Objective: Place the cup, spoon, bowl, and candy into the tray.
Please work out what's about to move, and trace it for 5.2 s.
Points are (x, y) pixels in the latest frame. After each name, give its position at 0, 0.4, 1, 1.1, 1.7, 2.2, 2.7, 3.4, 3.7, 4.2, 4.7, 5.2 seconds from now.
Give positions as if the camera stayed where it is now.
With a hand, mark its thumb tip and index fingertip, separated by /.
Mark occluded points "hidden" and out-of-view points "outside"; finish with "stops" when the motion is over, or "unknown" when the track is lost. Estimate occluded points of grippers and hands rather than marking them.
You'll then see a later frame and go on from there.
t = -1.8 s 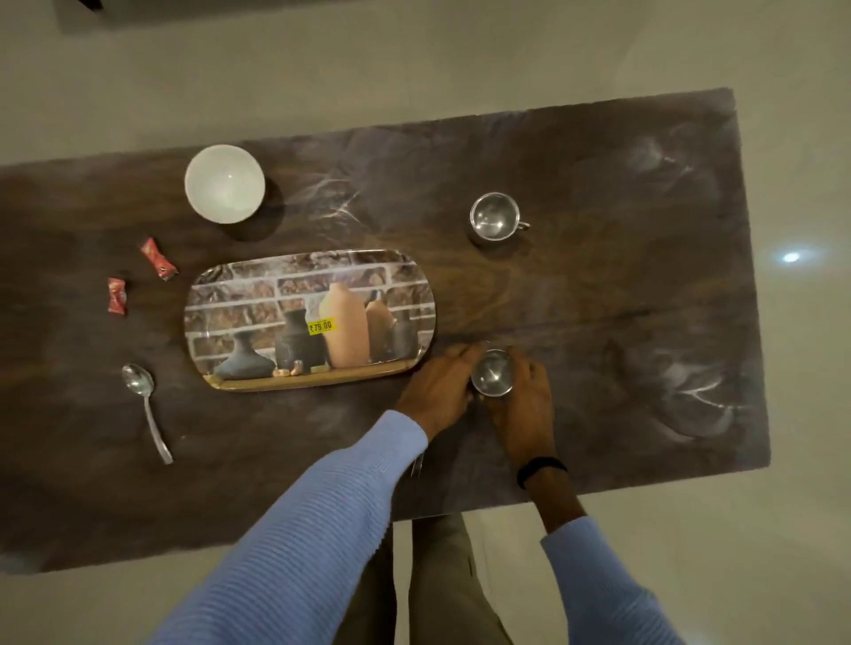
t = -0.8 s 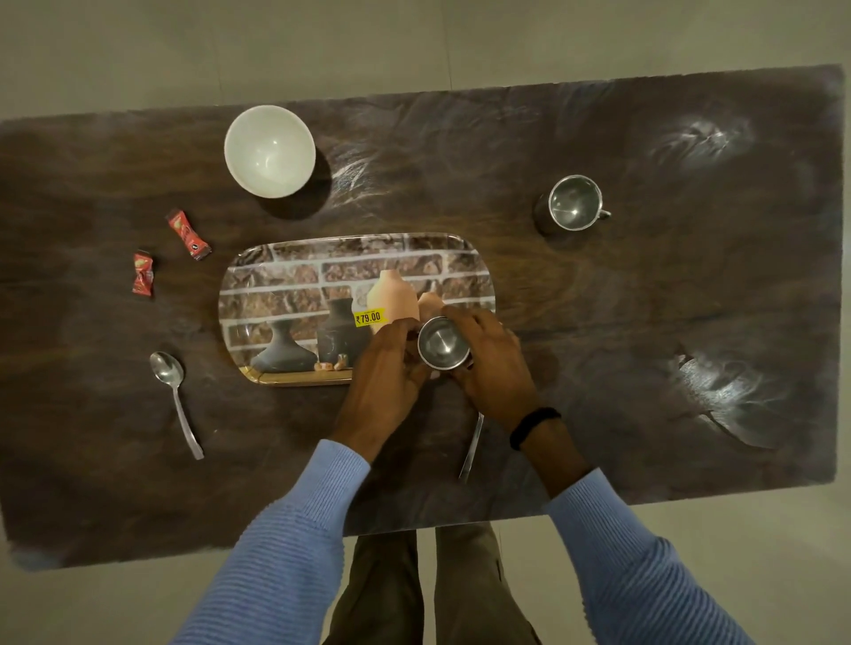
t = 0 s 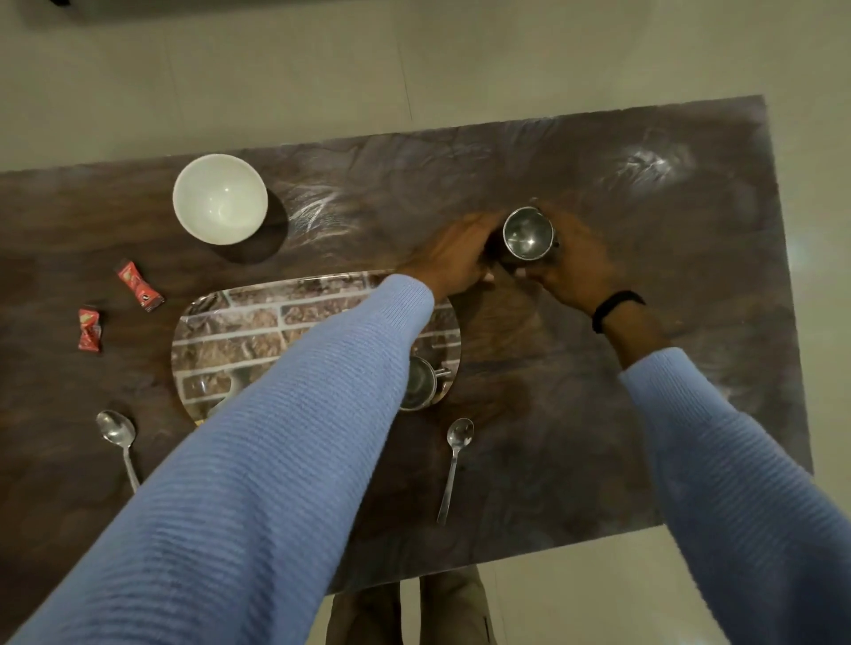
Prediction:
small steel cup: (528, 234) (444, 267) (396, 308) stops
steel spoon: (453, 463) (453, 463) (453, 463) (453, 463) (451, 469) (403, 478) (320, 351) (344, 353) (329, 356) (319, 350) stops
steel spoon: (125, 452) (125, 452) (125, 452) (125, 452) (125, 452) (125, 452) (125, 452) (125, 452) (125, 452) (121, 465) (102, 461) (242, 364)
left hand: (489, 275)/(506, 218) (419, 285)/(427, 247) (373, 326)/(375, 285) (372, 326)/(375, 285) (423, 482)/(415, 478) (400, 512)/(398, 506) (335, 369)/(334, 377) (344, 372)/(353, 377) (307, 379)/(315, 378) (122, 500)/(116, 500) (149, 480)/(143, 491) (295, 376)/(303, 380)
right hand: (515, 279)/(540, 206) (443, 292)/(444, 235) (411, 329)/(396, 275) (411, 331)/(396, 272) (461, 435)/(466, 418) (406, 432)/(403, 434) (312, 279)/(318, 271) (340, 301)/(350, 287) (321, 286)/(332, 281) (117, 401)/(120, 397) (122, 387)/(129, 392) (276, 284)/(284, 281)

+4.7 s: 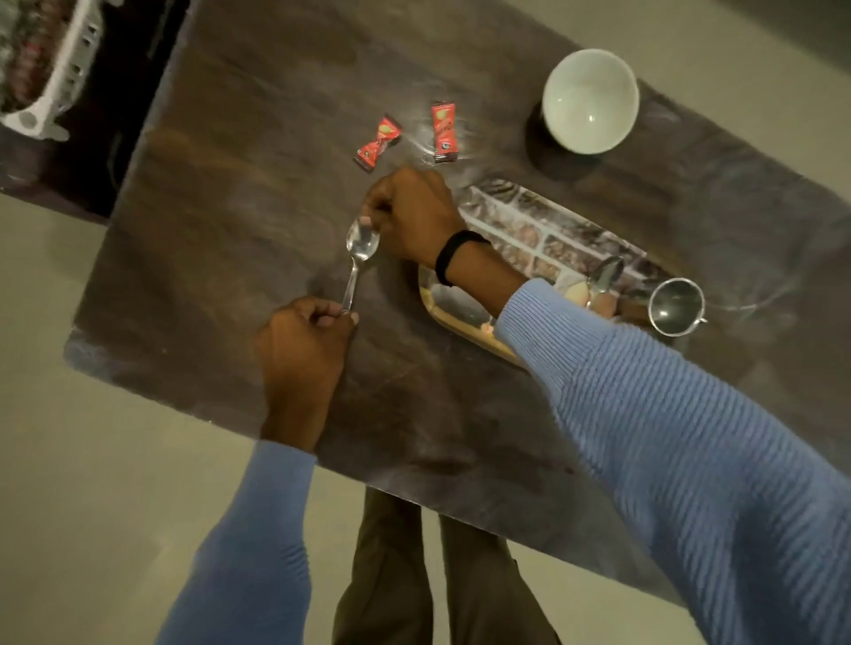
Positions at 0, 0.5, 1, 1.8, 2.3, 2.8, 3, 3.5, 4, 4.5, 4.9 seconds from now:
steel spoon: (354, 274) (555, 274) stops
white bowl: (590, 101) (590, 101) (590, 101) (586, 100) (586, 118) (500, 220) stops
red wrapped candy: (378, 142) (378, 142) (378, 142) (378, 142) (378, 142) (378, 142) (378, 142) (375, 134) (378, 129) (390, 148) (454, 281)
red wrapped candy: (444, 130) (444, 130) (444, 130) (444, 130) (444, 130) (444, 130) (444, 130) (435, 126) (432, 114) (470, 130) (525, 313)
left hand: (359, 314)/(353, 321) (544, 307)/(542, 314) (548, 306)/(544, 312) (546, 163)/(543, 167) (539, 98)/(560, 92) (457, 207)/(465, 193) (455, 203)/(463, 190) (387, 139)/(374, 134) (382, 125)/(372, 123) (397, 152)/(393, 158) (461, 284)/(456, 283)
right hand: (381, 216)/(378, 224) (587, 215)/(587, 216) (588, 220)/(587, 222) (633, 104)/(624, 127) (619, 126)/(608, 137) (531, 223)/(528, 213) (530, 217)/(529, 214) (461, 118)/(453, 122) (439, 110)/(455, 90) (468, 132)/(476, 145) (529, 310)/(543, 310)

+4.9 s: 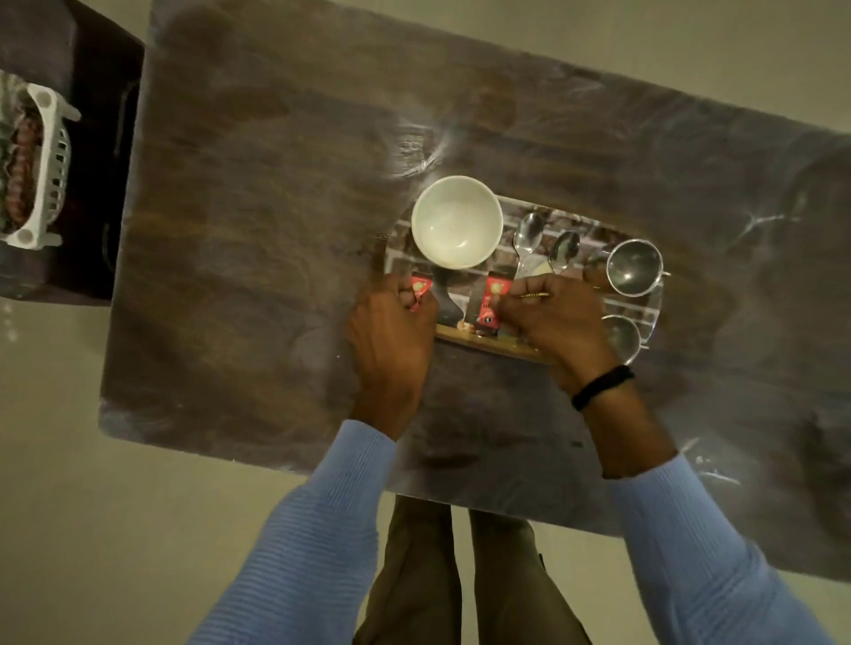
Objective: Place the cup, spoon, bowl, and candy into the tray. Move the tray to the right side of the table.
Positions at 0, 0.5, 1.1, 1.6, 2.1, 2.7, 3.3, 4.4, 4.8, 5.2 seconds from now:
small steel cup: (621, 339) (621, 339) (621, 339) (621, 339) (621, 339) (621, 339) (621, 339) (746, 429) outside outside
small steel cup: (634, 267) (634, 267) (634, 267) (634, 267) (634, 267) (634, 267) (634, 267) (819, 379) outside outside
steel spoon: (558, 263) (558, 263) (558, 263) (558, 263) (558, 263) (558, 263) (558, 263) (714, 352) outside outside
steel spoon: (521, 258) (521, 258) (521, 258) (521, 258) (521, 258) (521, 258) (521, 258) (697, 318) outside outside
white bowl: (456, 222) (456, 222) (456, 222) (456, 222) (456, 222) (456, 222) (456, 222) (697, 233) outside outside
red wrapped candy: (419, 290) (428, 287) (428, 296) (429, 297) (428, 297) (428, 297) (428, 297) (615, 285) (818, 296) outside
red wrapped candy: (493, 305) (466, 303) (467, 303) (468, 303) (469, 304) (469, 304) (469, 304) (643, 315) (824, 333) outside
brick-pattern printed tray: (523, 277) (523, 277) (523, 277) (523, 277) (523, 277) (523, 277) (518, 281) (680, 328) (834, 373) outside
left hand: (424, 292)/(420, 291) (436, 288)/(421, 287) (422, 316)/(429, 276) (420, 316)/(429, 277) (407, 332)/(414, 293) (424, 338)/(422, 332) (393, 251)/(402, 250) (588, 217)/(589, 217) (796, 228)/(791, 228) outside
right hand: (492, 301)/(505, 299) (470, 293)/(476, 296) (472, 322)/(472, 289) (471, 325)/(473, 288) (493, 347)/(494, 323) (630, 361)/(621, 358) (652, 301)/(644, 302) (781, 420)/(777, 420) outside outside

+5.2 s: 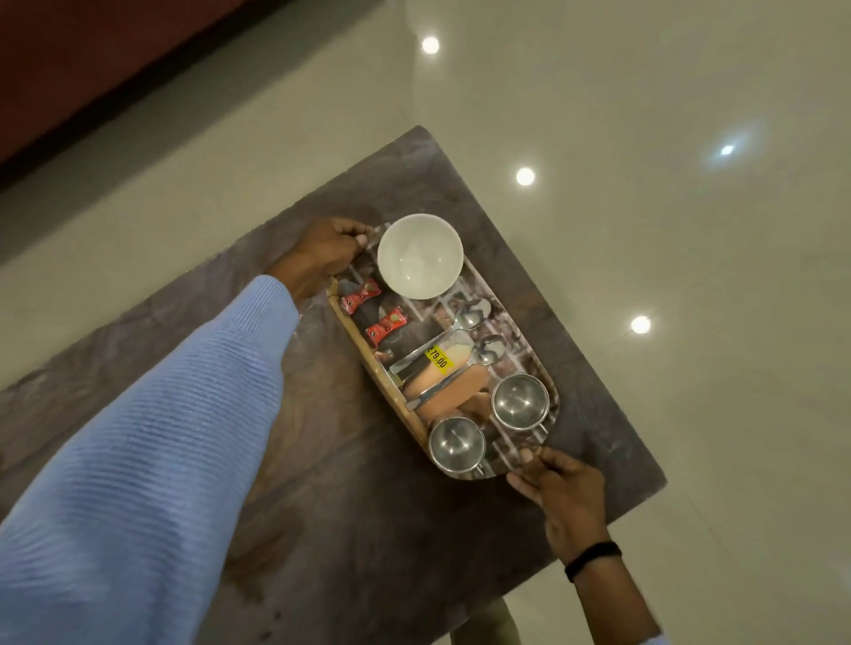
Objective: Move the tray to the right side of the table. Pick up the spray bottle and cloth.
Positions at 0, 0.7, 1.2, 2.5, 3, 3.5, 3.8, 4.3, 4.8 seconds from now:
red wrapped candy: (360, 295) (370, 279) (347, 291) hidden hidden hidden hidden hidden hidden
left hand: (362, 239)/(373, 238) (363, 238)/(373, 227) (193, 396)/(198, 374) outside outside outside outside outside outside
right hand: (520, 455)/(517, 456) (523, 447)/(524, 445) (421, 503)/(418, 509) outside outside outside outside outside outside

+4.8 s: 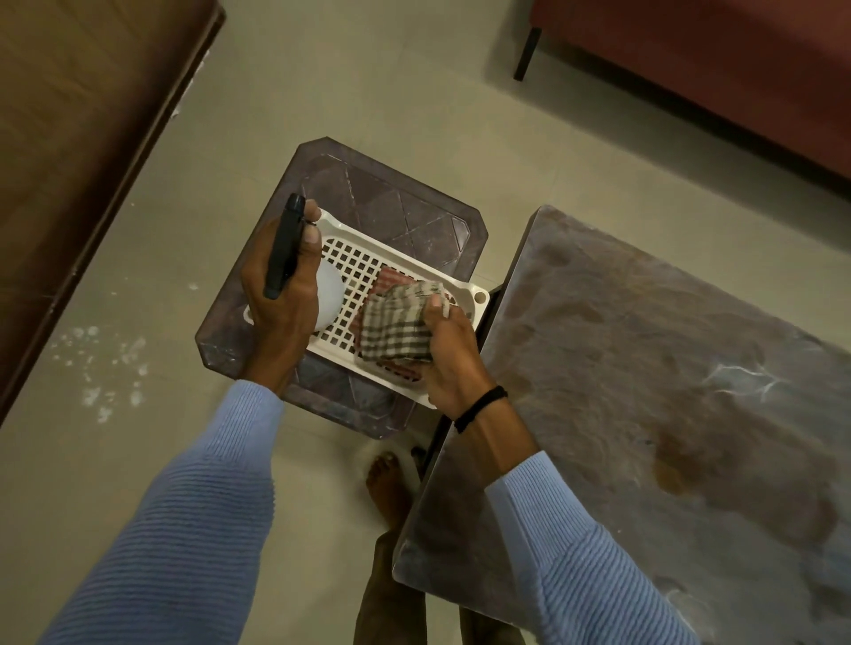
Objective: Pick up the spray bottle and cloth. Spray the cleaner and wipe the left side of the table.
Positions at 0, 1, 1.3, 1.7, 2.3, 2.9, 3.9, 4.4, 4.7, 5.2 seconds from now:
white spray bottle with black nozzle: (302, 275) (494, 414) (534, 435) (564, 437) (539, 435) (493, 451) (505, 469) (514, 467) (506, 467) (511, 478)
green and white checked cloth: (400, 322) (632, 427) (692, 452) (724, 440) (651, 367) (557, 338) (594, 245) (691, 294) (577, 346) (557, 285)
left hand: (308, 227)/(307, 215) (557, 337)/(535, 348) (598, 353)/(582, 376) (630, 354)/(600, 374) (577, 349)/(571, 376) (513, 365)/(518, 384) (538, 387)/(520, 402) (551, 390)/(538, 405) (534, 383)/(531, 407) (532, 389)/(528, 415)
right hand: (434, 298)/(416, 295) (607, 408)/(600, 393) (660, 432)/(660, 420) (686, 420)/(687, 413) (588, 371)/(607, 347) (511, 370)/(522, 331) (542, 255)/(573, 221) (637, 291)/(667, 270) (543, 372)/(551, 329) (526, 305)/(538, 263)

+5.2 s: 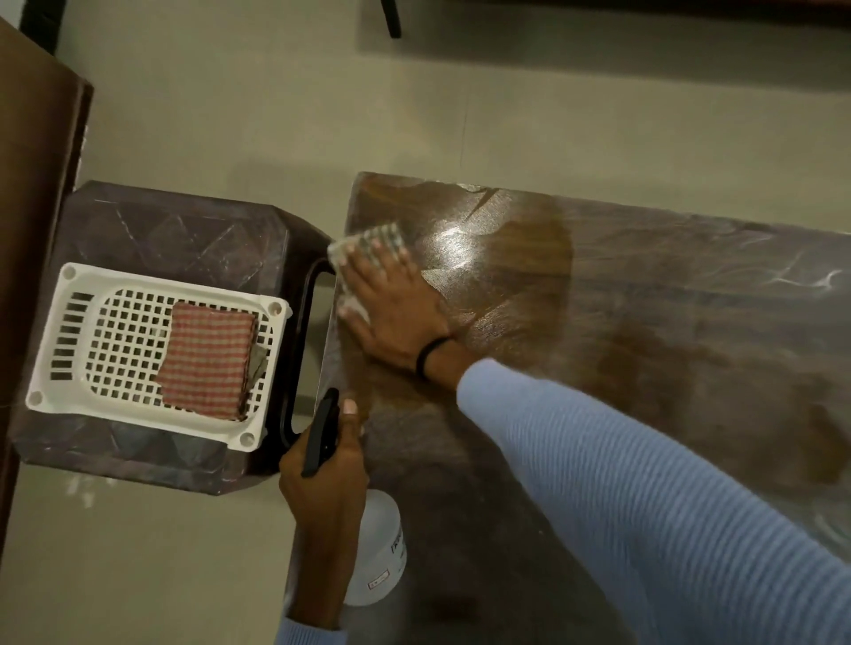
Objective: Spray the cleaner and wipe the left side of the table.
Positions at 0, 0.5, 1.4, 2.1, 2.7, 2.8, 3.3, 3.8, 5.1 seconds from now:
white spray bottle with black nozzle: (359, 509) (356, 550) (318, 639) outside outside outside outside outside outside
green and white checked cloth: (368, 266) (395, 275) (439, 459) (498, 344) (423, 547) (452, 484) (425, 572) (343, 610) (490, 610)
left hand: (347, 402)/(361, 431) (332, 438)/(350, 463) (313, 516)/(326, 539) (328, 573)/(338, 599) (263, 616)/(278, 629) (267, 619)/(281, 630) (246, 644)/outside outside outside
right hand: (349, 299)/(352, 244) (363, 307)/(370, 257) (430, 503)/(420, 452) (451, 368)/(480, 319) (413, 594)/(405, 540) (426, 517)/(433, 465) (412, 612)/(410, 558) outside/(328, 607) (467, 642)/(478, 590)

